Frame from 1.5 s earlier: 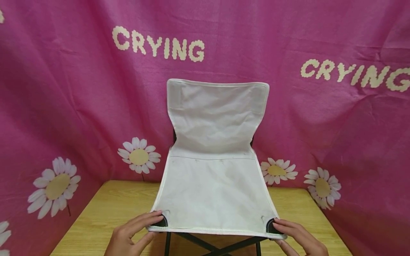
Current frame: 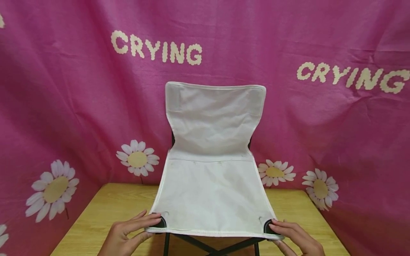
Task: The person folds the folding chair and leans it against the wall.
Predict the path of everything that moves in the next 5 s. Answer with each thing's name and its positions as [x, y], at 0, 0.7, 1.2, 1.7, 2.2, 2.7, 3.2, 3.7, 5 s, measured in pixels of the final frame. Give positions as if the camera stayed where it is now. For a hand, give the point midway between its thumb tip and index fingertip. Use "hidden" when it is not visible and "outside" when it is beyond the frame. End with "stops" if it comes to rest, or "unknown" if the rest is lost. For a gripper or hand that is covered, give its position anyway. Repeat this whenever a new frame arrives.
left hand: [162, 221] [164, 219] [163, 218] [164, 216] [165, 215] [164, 214] [164, 212] [164, 211] [161, 212]
right hand: [270, 229] [271, 229] [268, 227] [268, 225] [267, 223] [267, 224] [266, 222] stops

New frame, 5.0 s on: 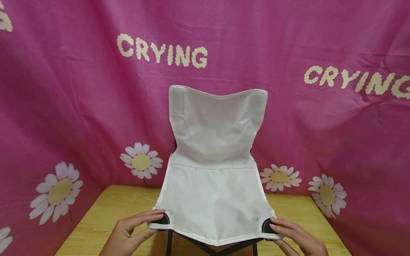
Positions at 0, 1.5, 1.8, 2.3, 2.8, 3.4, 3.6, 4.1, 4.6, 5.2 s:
right hand: [272, 228] [268, 227] [267, 226] [266, 227] [266, 226] stops

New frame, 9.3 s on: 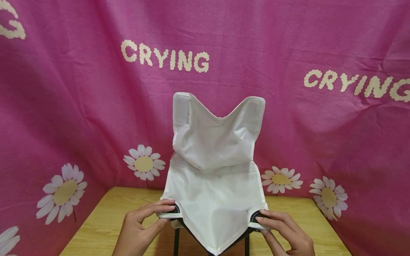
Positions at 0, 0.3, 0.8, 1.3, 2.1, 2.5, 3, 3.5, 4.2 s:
left hand: [177, 207] [177, 208] [178, 207] [179, 206] [182, 206] [183, 205] [184, 202] stops
right hand: [259, 220] [258, 219] [257, 219] [257, 218] [257, 217] [258, 217] [258, 215] [257, 211] [258, 211]

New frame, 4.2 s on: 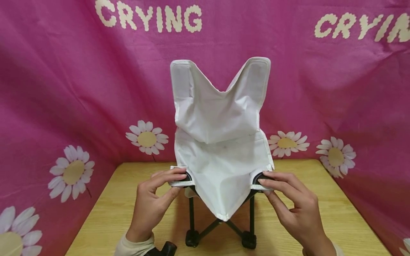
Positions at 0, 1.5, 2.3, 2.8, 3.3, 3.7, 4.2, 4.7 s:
left hand: [188, 178] [191, 179] [193, 177] [193, 178] [194, 177] [197, 176] stops
right hand: [262, 184] [261, 183] [260, 184] [258, 183] [257, 183] [259, 182] [257, 180] [254, 180]

